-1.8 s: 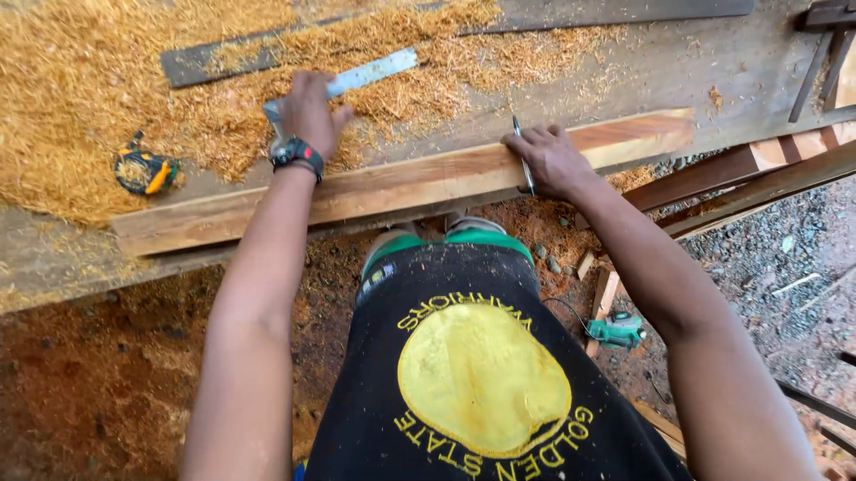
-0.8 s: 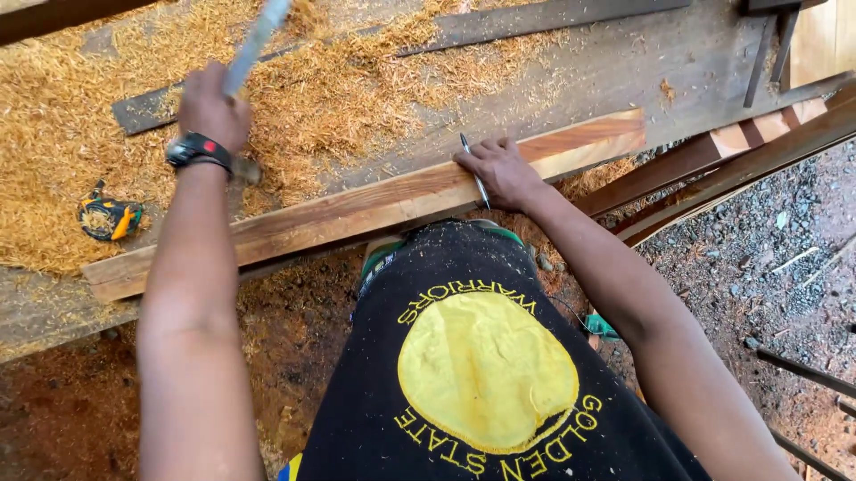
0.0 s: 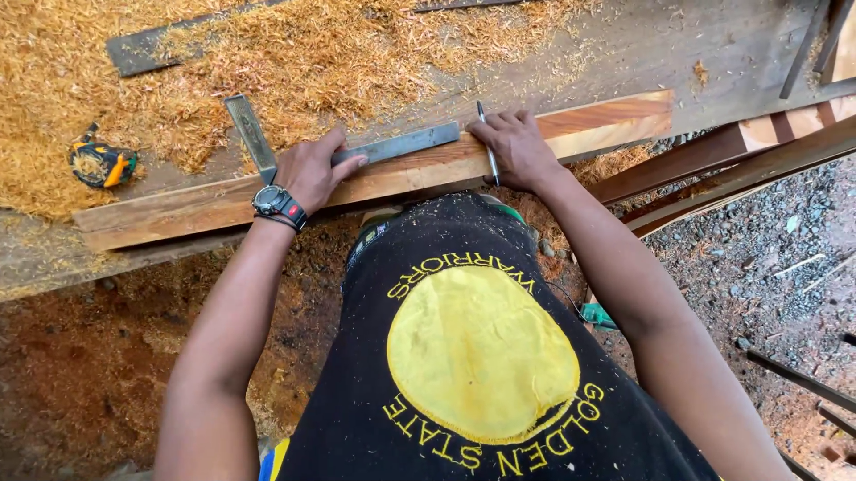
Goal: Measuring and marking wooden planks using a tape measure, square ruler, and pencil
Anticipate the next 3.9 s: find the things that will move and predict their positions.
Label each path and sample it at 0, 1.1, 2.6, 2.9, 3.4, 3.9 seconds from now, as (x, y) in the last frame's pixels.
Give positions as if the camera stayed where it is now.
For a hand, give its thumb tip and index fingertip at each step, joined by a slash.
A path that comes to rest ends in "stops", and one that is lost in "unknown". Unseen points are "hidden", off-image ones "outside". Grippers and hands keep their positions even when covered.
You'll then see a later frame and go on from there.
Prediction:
metal try square: (350, 155) (356, 166) (294, 161) (300, 158) (314, 160) (321, 188)
silver marking pen: (488, 144) (487, 143) (490, 146) (489, 147) (485, 148) (488, 182)
left hand: (361, 158)/(340, 153) (369, 168)/(348, 167) (319, 183)/(292, 167) (326, 194)/(289, 176) (321, 206)/(311, 180) (326, 230)/(301, 201)
right hand: (487, 181)/(475, 134) (482, 183)/(473, 136) (483, 169)/(472, 132) (486, 172)/(471, 131) (490, 161)/(469, 131) (484, 180)/(471, 155)

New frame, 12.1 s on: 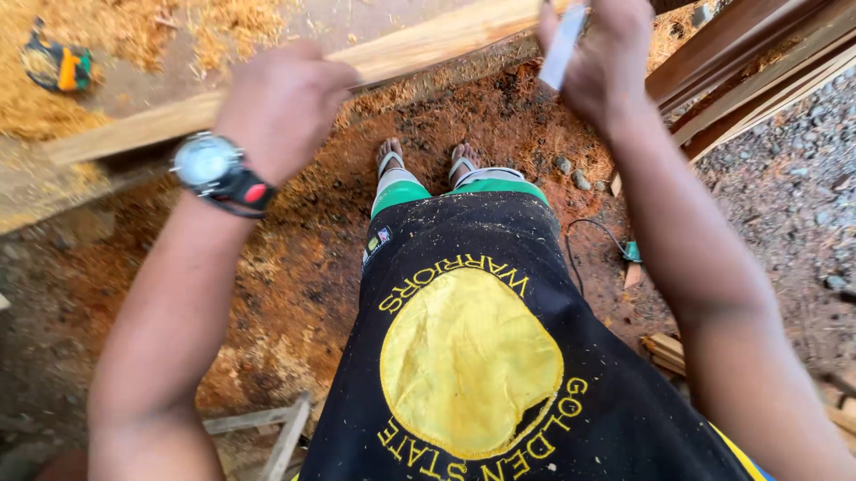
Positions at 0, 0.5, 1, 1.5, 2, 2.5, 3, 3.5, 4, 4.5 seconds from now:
metal try square: hidden (455, 81) (453, 66) (464, 63) (470, 64) (473, 61) stops
silver marking pen: hidden (508, 162) (532, 147) (524, 129) (521, 119) (521, 113) (514, 106) (505, 98) (509, 98) (517, 101)
left hand: (347, 80)/(354, 84) (433, 81)/(432, 81) (431, 71)/(430, 66) (443, 71)/(440, 62) (452, 72)/(448, 64) stops

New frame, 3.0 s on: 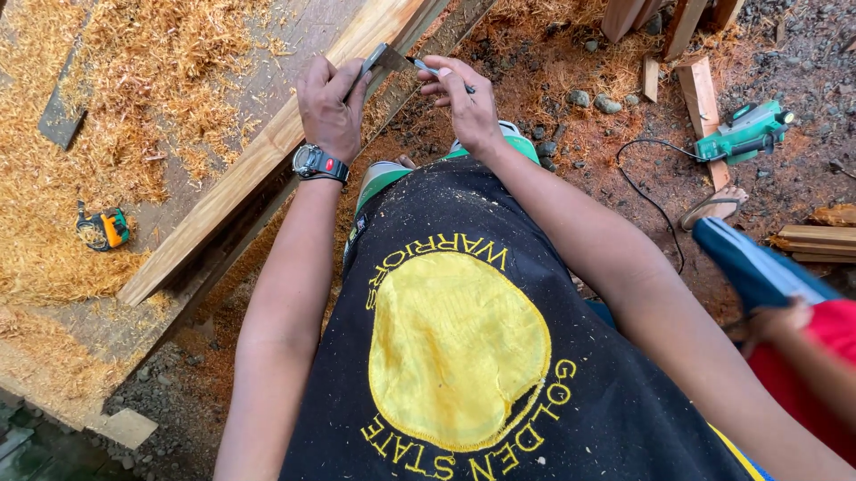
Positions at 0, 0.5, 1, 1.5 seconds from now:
right hand: (443, 70)/(422, 58) (437, 64)/(419, 51) (443, 60)/(422, 49) (457, 58)/(435, 51)

